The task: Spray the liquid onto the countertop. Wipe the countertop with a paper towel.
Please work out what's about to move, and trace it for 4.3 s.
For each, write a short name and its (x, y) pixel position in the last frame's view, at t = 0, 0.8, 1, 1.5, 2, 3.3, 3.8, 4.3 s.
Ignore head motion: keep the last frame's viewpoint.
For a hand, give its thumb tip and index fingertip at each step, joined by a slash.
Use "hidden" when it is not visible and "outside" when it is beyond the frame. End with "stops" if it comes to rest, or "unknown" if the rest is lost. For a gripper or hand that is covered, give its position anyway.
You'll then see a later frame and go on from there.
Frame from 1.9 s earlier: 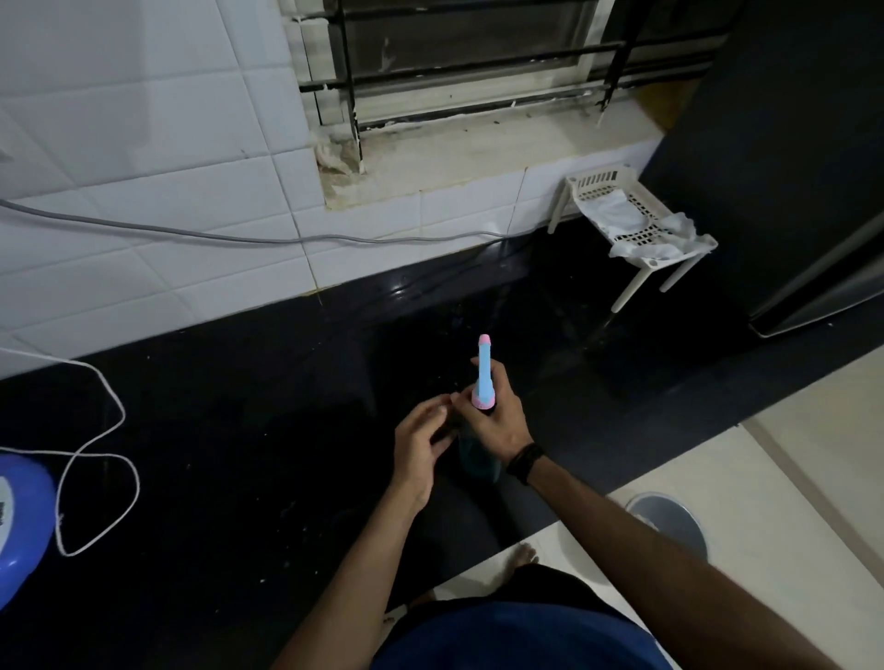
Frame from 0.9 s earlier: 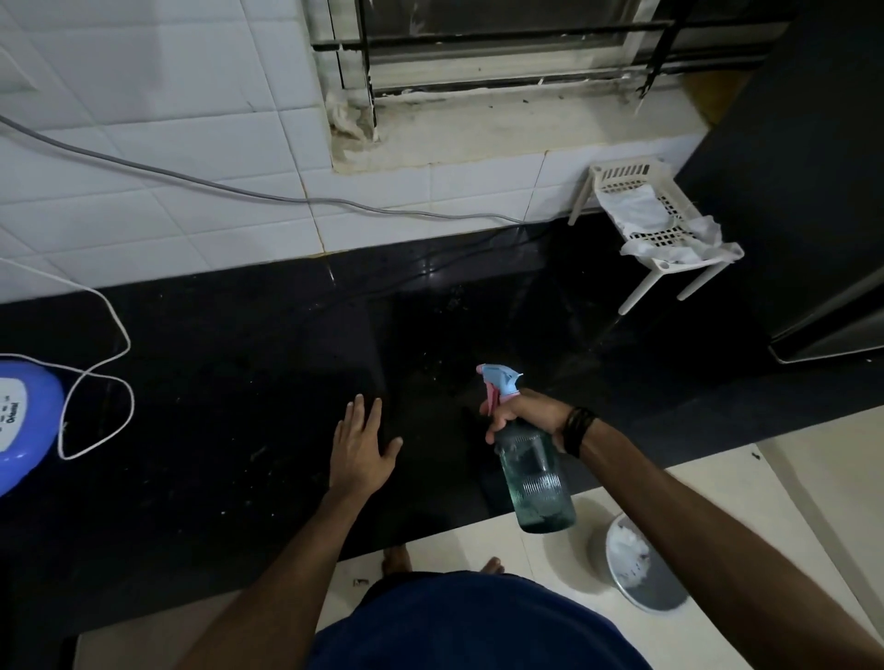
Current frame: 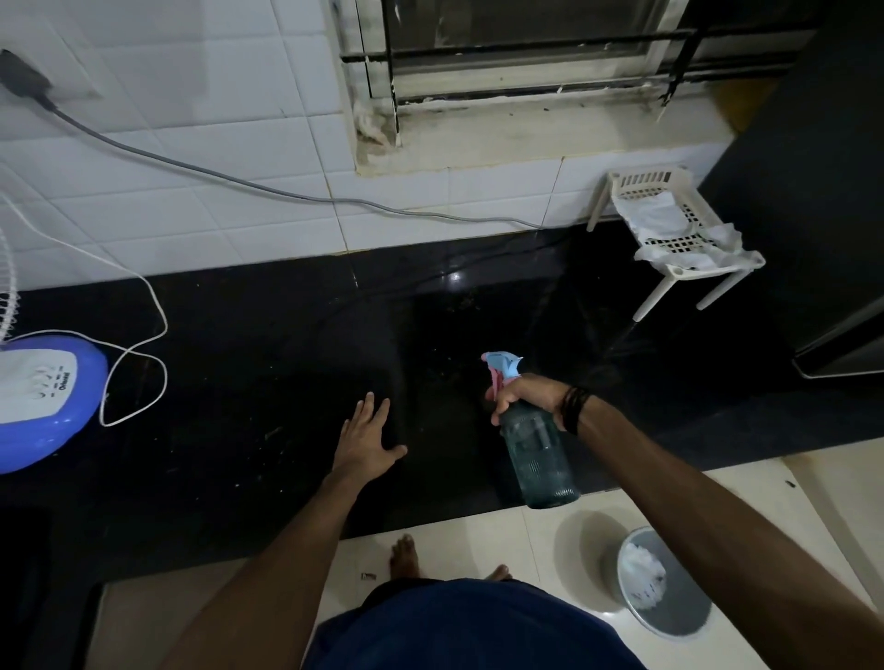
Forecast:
green spray bottle with blue and pink trigger: (532, 439) (291, 377) (244, 370) (233, 366) (227, 359) stops
small white paper towel: (673, 258) (673, 258) (673, 258) (673, 258) (673, 258) (617, 251) (495, 330) (438, 388)
left hand: (405, 447)/(383, 396) (335, 401)/(302, 368) (286, 391)/(253, 375) (283, 381)/(232, 397) (475, 362)/(460, 346) (593, 288)/(577, 266) (499, 348)/(501, 334) (348, 361)/(339, 337)
right hand: (502, 414)/(489, 403) (268, 394)/(293, 322) (295, 373)/(327, 308) (344, 377)/(368, 334) (507, 335)/(523, 316) (634, 267)/(622, 243) (488, 332)/(491, 325) (441, 385)/(447, 381)

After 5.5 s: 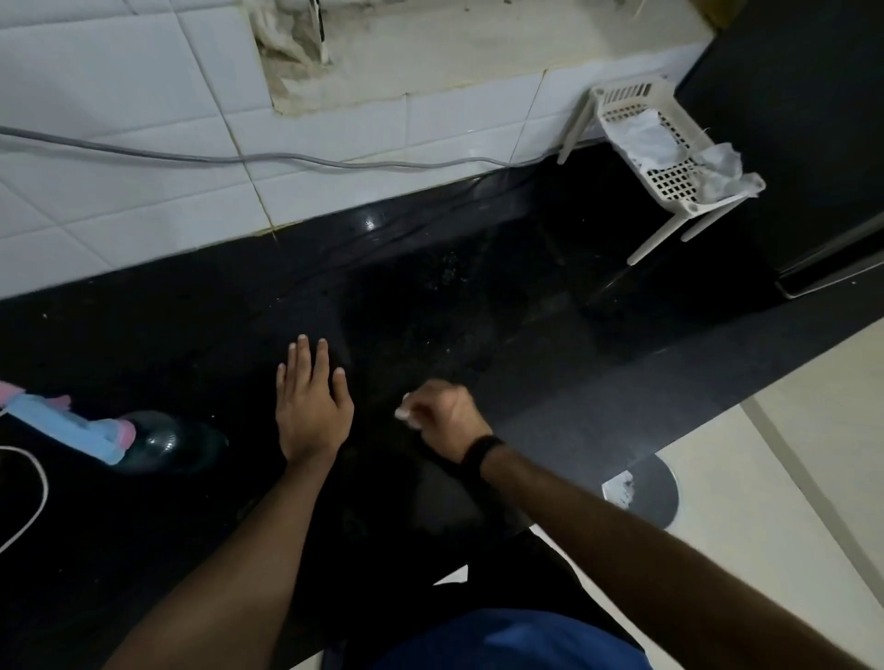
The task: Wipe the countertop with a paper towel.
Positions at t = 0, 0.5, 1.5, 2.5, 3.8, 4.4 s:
small white paper towel: (406, 412) (422, 382) (489, 293) (375, 466) (348, 518) (371, 458)
left hand: (333, 372)/(316, 347) (333, 373)/(314, 346) (339, 368)/(314, 343) (340, 370)/(316, 345) (326, 364)/(323, 345) (365, 377)/(351, 347)
right hand: (415, 413)/(406, 413) (429, 395)/(422, 402) (496, 303)/(484, 299) (390, 476)/(381, 479) (371, 521)/(356, 528) (390, 471)/(378, 472)

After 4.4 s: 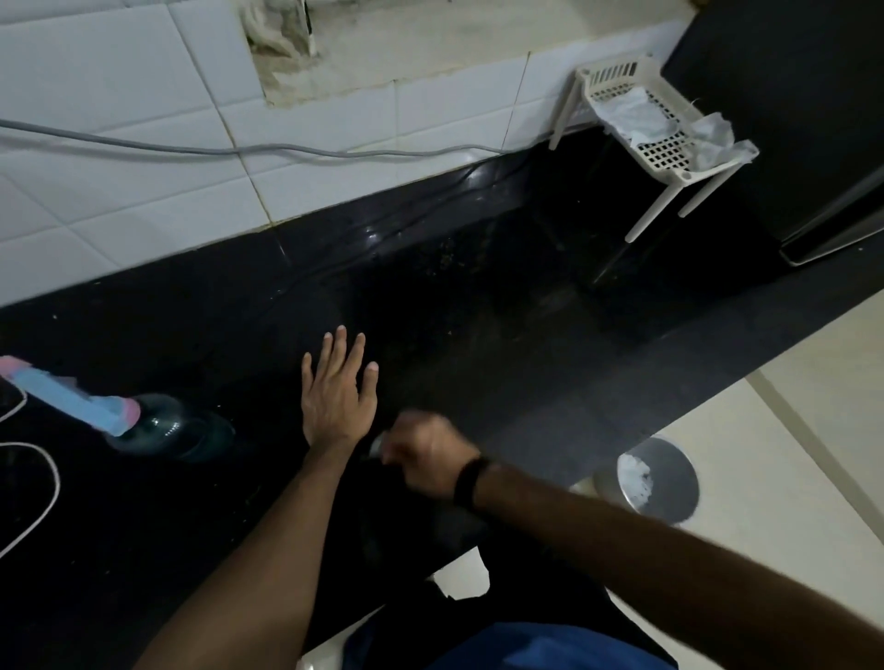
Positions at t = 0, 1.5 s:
small white paper towel: (378, 445) (732, 521)
left hand: (369, 365)/(355, 337) (632, 477)/(635, 420)
right hand: (398, 456)/(386, 457) (733, 526)/(728, 519)

